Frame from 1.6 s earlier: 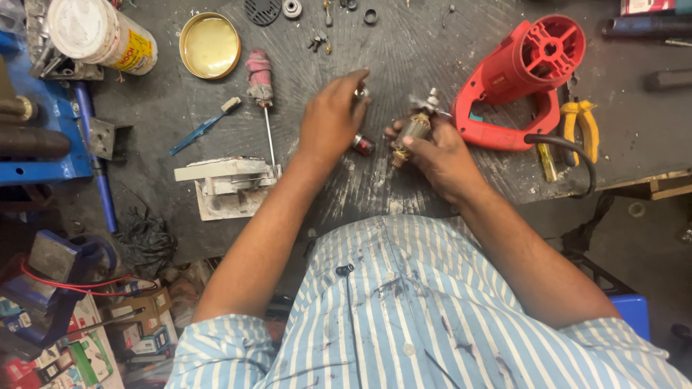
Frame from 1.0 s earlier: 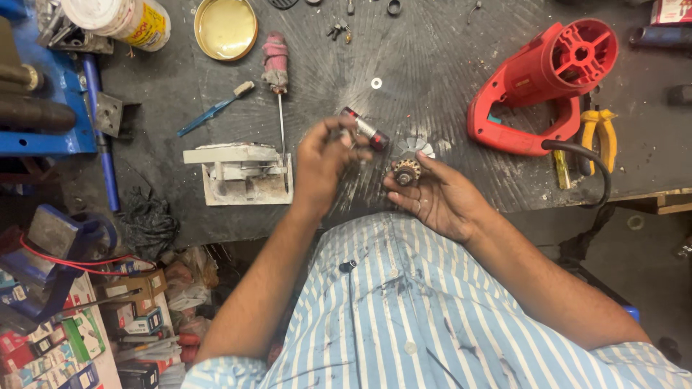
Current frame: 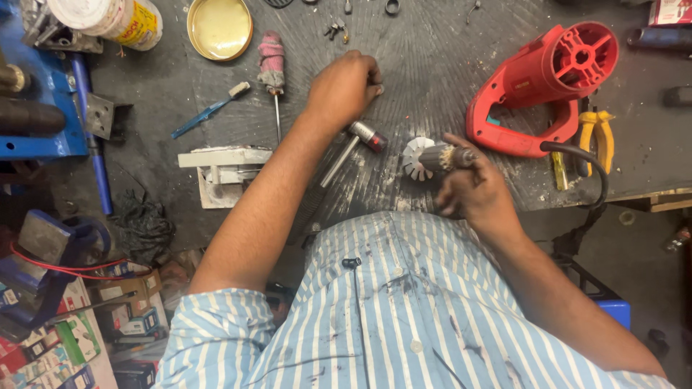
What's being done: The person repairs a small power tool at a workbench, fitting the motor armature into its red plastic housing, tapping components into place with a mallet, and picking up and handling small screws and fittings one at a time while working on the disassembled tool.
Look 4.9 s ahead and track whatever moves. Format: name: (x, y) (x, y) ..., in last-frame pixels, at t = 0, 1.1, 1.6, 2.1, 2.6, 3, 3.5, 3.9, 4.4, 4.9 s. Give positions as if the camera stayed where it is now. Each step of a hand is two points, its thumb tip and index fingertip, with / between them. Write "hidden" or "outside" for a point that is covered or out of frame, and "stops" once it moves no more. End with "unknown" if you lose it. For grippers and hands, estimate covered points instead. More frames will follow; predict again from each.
motor armature with fan: (438, 159) (406, 171) (405, 172) (412, 164) (392, 163) (396, 160) (417, 161) (428, 155) (508, 132) (468, 153)
small white washer: (379, 89) (409, 175) (407, 174) (414, 164) (394, 162) (399, 160) (419, 162) (434, 155) (545, 126) (494, 148)
small steel ball bearing: (404, 203) (404, 203) (404, 203) (404, 203) (404, 203) (404, 203) (404, 203) (415, 186) (430, 164) (428, 166)
left hand: (378, 90)/(373, 83) (406, 176)/(394, 181) (404, 178)/(388, 181) (388, 162)/(393, 143) (410, 179)/(415, 167) (410, 178)/(409, 162) (388, 162)/(395, 143) (387, 207)/(389, 197) (427, 176)/(424, 163) (430, 172)/(425, 161)
right hand: (451, 175)/(437, 143) (383, 174)/(399, 165) (382, 174)/(397, 164) (391, 163)/(397, 155) (380, 173)/(384, 154) (383, 176)/(390, 153) (394, 159)/(400, 153) (403, 150)/(409, 154) (501, 111)/(505, 121) (453, 139)/(459, 149)

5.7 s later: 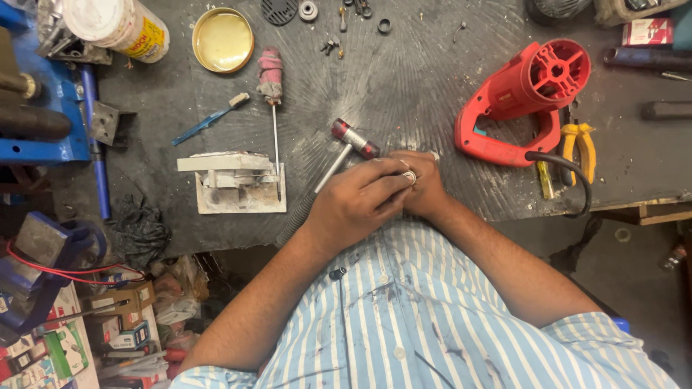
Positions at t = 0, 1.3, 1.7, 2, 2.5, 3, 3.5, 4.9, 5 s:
motor armature with fan: (409, 178) (402, 181) (403, 183) (404, 183) (401, 183) (393, 188) stops
small red-faced mallet: (338, 161) (338, 161) (331, 158) (347, 205) (358, 210) (356, 220) (340, 218) (315, 210) (237, 227)
small steel ball bearing: (410, 176) (403, 183) (404, 186) (404, 185) (401, 183) hidden hidden (390, 190) (389, 190)
left hand: (408, 196)/(408, 178) (367, 173)/(351, 155) (320, 181)/(311, 176) (331, 225)/(327, 220) (339, 231)/(323, 234) (340, 239)/(327, 234) (330, 239)/(318, 239) (291, 235)/(287, 227) (258, 235)/(255, 226)
right hand: (377, 184)/(383, 170) (375, 177)/(387, 181) (374, 177)/(387, 183) (378, 179)/(386, 176) (372, 173)/(384, 180) stops

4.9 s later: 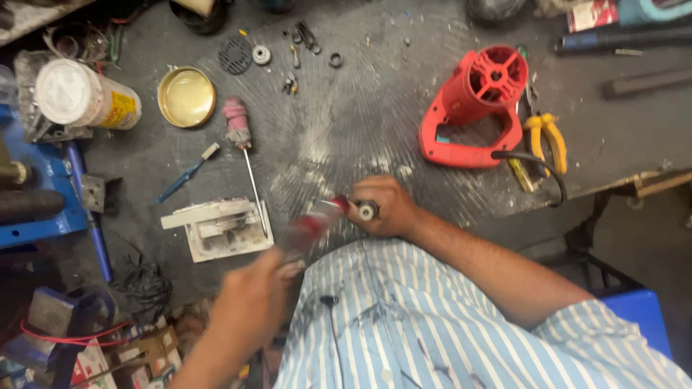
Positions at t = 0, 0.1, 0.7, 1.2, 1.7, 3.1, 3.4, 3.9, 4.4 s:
small red-faced mallet: (299, 243) (223, 275) (222, 328) (222, 325) (212, 339) (262, 189) stops
left hand: (278, 273)/(274, 265) (243, 280)/(240, 271) (269, 315)/(270, 286) (260, 299)/(254, 281) (251, 315)/(255, 291) (370, 231)/(359, 212) (371, 229)/(361, 208) (373, 227)/(360, 206) (367, 213)/(352, 190)
right hand: (345, 209)/(359, 209) (343, 206)/(360, 208) (344, 203)/(361, 207) (342, 202)/(361, 206) (343, 205)/(360, 209) (354, 218)/(352, 208) (358, 218)/(352, 206) (356, 217)/(350, 203) (360, 222)/(351, 193)

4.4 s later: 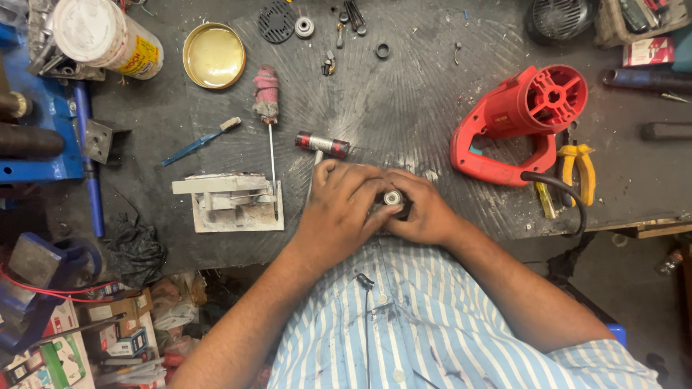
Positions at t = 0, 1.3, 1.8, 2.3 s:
motor armature with fan: (394, 202) (395, 212) (391, 193) (370, 182)
small steel ball bearing: (393, 198) (394, 205) (393, 170) (381, 131)
left hand: (395, 211)/(385, 185) (390, 217)/(388, 187) (387, 186)/(382, 164) (307, 199)/(317, 197)
right hand: (380, 218)/(376, 187) (399, 215)/(387, 185) (385, 215)/(390, 174) (420, 187)/(423, 167)

